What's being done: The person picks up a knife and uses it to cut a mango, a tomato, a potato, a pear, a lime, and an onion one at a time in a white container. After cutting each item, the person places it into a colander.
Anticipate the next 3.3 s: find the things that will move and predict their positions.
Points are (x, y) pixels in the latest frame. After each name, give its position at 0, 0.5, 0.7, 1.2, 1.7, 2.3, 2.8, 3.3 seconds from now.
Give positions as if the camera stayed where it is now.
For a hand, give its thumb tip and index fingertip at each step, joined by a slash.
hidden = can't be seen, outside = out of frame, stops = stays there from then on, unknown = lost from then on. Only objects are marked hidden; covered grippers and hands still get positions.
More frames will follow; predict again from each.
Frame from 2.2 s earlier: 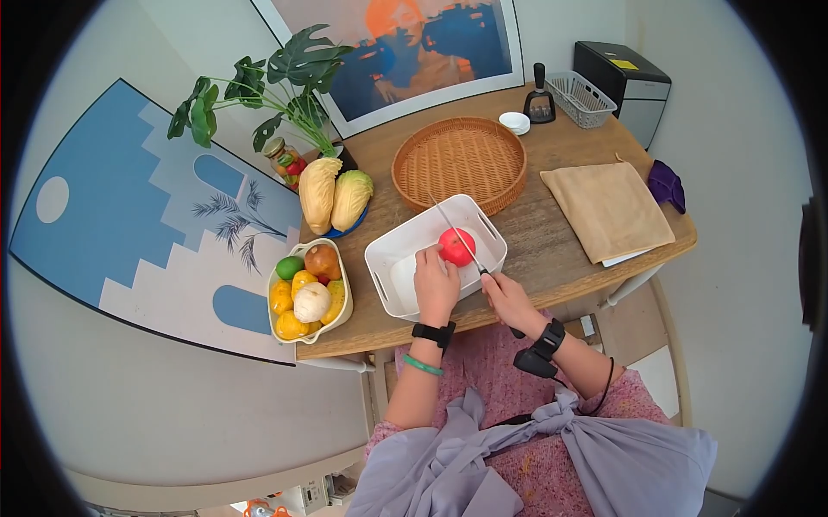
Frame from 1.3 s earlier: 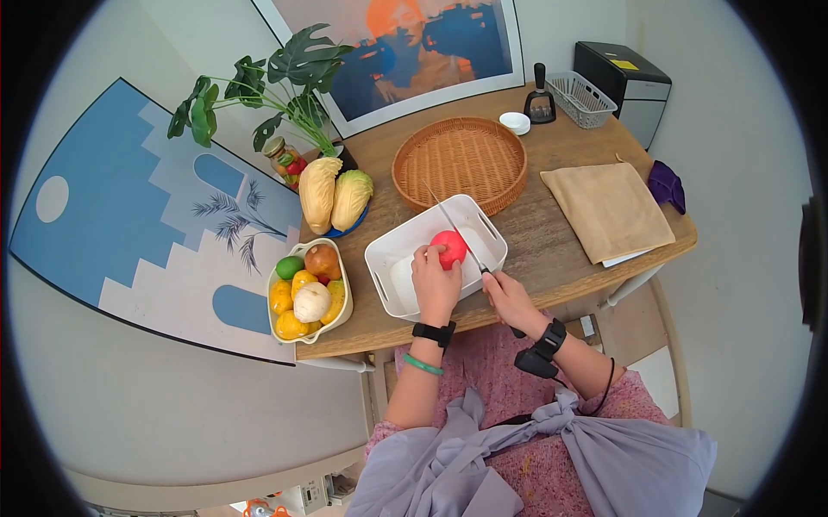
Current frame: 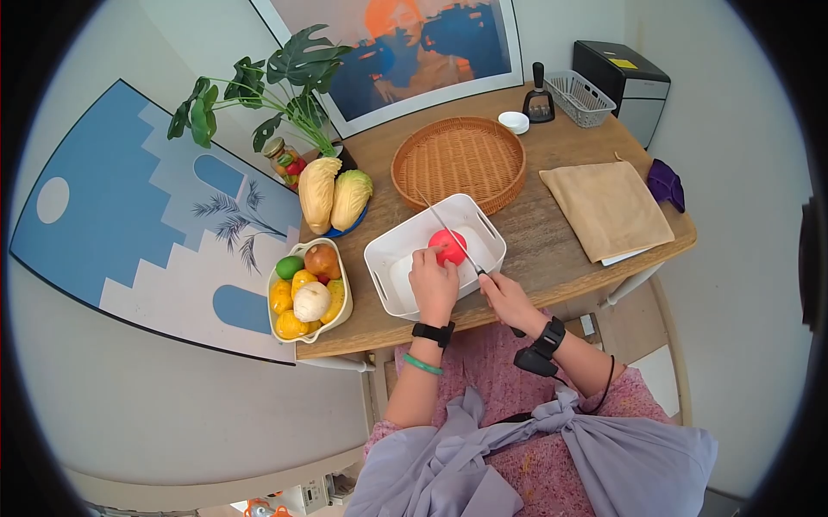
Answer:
black-handled kitchen knife: (467, 255) (466, 255) (467, 254) (466, 254) (565, 179) (598, 196) stops
left hand: (448, 262)/(440, 250) (448, 261)/(440, 249) (450, 263)/(442, 251) (448, 263)/(444, 249) (450, 263)/(443, 250) (452, 262)/(438, 247) (468, 262)/(446, 235) (465, 267)/(442, 233)
right hand: (482, 276)/(485, 293) (481, 277)/(484, 293) (482, 276)/(484, 292) (482, 275)/(485, 291) (573, 198)/(581, 208) (601, 211)/(613, 213) (604, 216)/(615, 211) (599, 211)/(608, 200)

